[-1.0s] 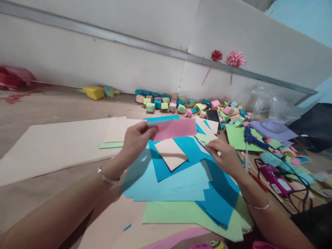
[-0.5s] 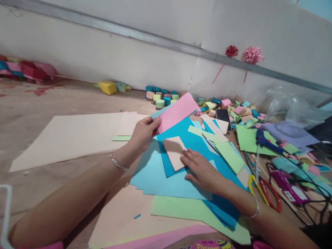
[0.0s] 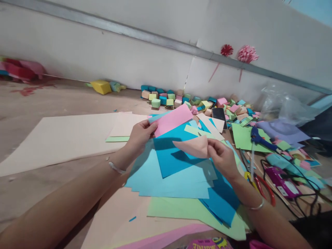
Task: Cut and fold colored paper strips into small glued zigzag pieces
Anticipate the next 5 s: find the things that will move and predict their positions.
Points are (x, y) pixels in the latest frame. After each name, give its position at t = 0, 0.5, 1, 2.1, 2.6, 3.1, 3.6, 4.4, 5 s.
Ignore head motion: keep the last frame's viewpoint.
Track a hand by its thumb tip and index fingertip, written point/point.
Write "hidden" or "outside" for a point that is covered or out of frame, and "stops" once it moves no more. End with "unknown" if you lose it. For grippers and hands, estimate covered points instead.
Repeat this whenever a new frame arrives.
pink paper strip: (173, 120) (176, 139) (178, 151) (178, 155) (178, 155) (178, 155) (178, 155) (177, 155) (176, 153)
light blue paper strip: (160, 116) (171, 130) hidden (179, 169) stops
peach paper rectangle: (193, 147) (225, 130) (224, 134) stops
slim metal craft knife: (205, 144) (205, 144) (206, 142) (203, 150) (203, 152) (202, 152) (200, 154) (200, 156) (199, 159)
left hand: (161, 124)/(158, 126) (166, 135)/(160, 139) (170, 143)/(162, 146) (179, 164)/(183, 150) unknown
right hand: (208, 148)/(203, 142) (237, 134)/(236, 128) (213, 144)/(212, 148) (207, 151)/(202, 149) (208, 152)/(202, 151) (206, 152)/(200, 151) (201, 152)/(196, 153) (203, 155)/(198, 157) (202, 157)/(197, 159)

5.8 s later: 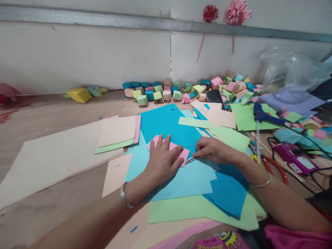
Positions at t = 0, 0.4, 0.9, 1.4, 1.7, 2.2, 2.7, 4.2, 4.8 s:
pink paper strip: (172, 150) (172, 150) (172, 144) (167, 137) stops
light blue paper strip: (176, 169) (176, 169) (177, 161) (178, 158) stops
slim metal craft knife: (195, 158) (201, 150) (202, 150) (203, 149) (202, 148) (202, 150) (202, 149) (198, 154) (195, 160)
left hand: (182, 158)/(182, 150) (176, 151)/(179, 144) (175, 158)/(178, 144) (176, 159)/(178, 144) (176, 159)/(178, 143) (176, 158)/(178, 142) (176, 159)/(178, 142) (179, 161)/(181, 145) unknown
right hand: (198, 156)/(193, 159) (209, 148)/(202, 150) (209, 148)/(204, 150) (211, 148)/(205, 148) (209, 148)/(204, 149) (209, 149)/(204, 151) (209, 148)/(204, 150) (202, 151)/(197, 154) (198, 157)/(195, 161)

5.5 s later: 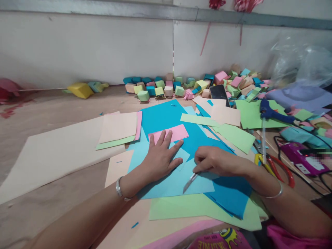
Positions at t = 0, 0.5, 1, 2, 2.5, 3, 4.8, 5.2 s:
pink paper strip: (170, 134) (170, 134) (170, 134) (179, 146) (175, 139) (181, 145) (175, 136) (175, 136)
light blue paper strip: (181, 155) hidden hidden hidden hidden hidden (182, 148) (179, 154)
light blue paper strip: hidden hidden hidden (166, 141) (182, 124) (190, 128) stops
slim metal craft knife: (193, 177) (213, 130) (227, 137) stops
left hand: (181, 158)/(183, 142) (183, 163)/(191, 152) (180, 176)/(179, 176) (160, 144)/(165, 143) (159, 140)/(161, 143) (173, 150)/(167, 152) (169, 154)/(169, 158) (163, 161)/(164, 166)
right hand: (198, 168)/(194, 174) (213, 133)/(209, 130) (192, 148)/(185, 143) (186, 166)/(179, 163) (194, 146)/(191, 139) (202, 140)/(198, 142) (199, 149)/(195, 153) (196, 155)/(197, 160)

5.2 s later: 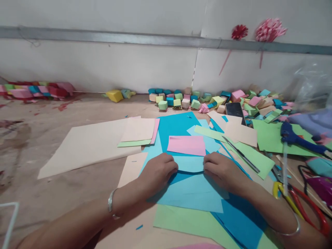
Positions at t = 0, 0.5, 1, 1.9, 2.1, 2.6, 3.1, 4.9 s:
light blue paper strip: (189, 164) (190, 167) (190, 167) (187, 166) (189, 169) (191, 172) (187, 177) (193, 169)
left hand: (174, 168)/(174, 173) (177, 168)/(173, 173) (177, 169)/(174, 172) (175, 166)/(174, 169) (175, 168)/(175, 171) (179, 183)/(178, 185) (183, 186)/(179, 177) (179, 174)/(175, 174)
right hand: (206, 168)/(207, 174) (204, 171)/(207, 176) (203, 169)/(206, 173) (200, 174)/(203, 175) (200, 178)/(204, 180) (209, 170)/(208, 176) (211, 179)/(197, 174) (241, 123)/(245, 120)

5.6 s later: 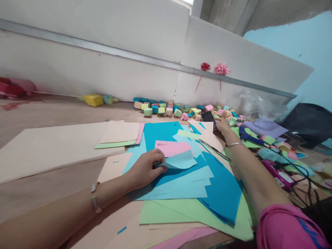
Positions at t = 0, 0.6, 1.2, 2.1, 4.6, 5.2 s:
black smartphone: (209, 118) (205, 114) (205, 117) hidden (213, 126) (212, 126)
right hand: (212, 123)/(214, 121) (203, 119)/(205, 118) (203, 120)/(206, 118) unknown

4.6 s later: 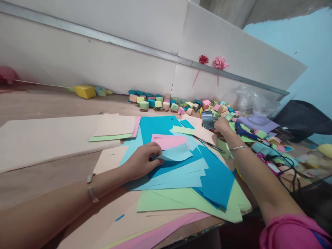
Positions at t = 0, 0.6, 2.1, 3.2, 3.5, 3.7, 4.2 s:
light blue paper strip: (175, 154) (175, 155) (171, 162) stops
right hand: (210, 114)/(210, 113) (191, 159)/(189, 158) (183, 157)/(183, 161) (184, 158)/(183, 163) (184, 157)/(184, 161) (183, 157)/(184, 160) (187, 156)/(185, 159)

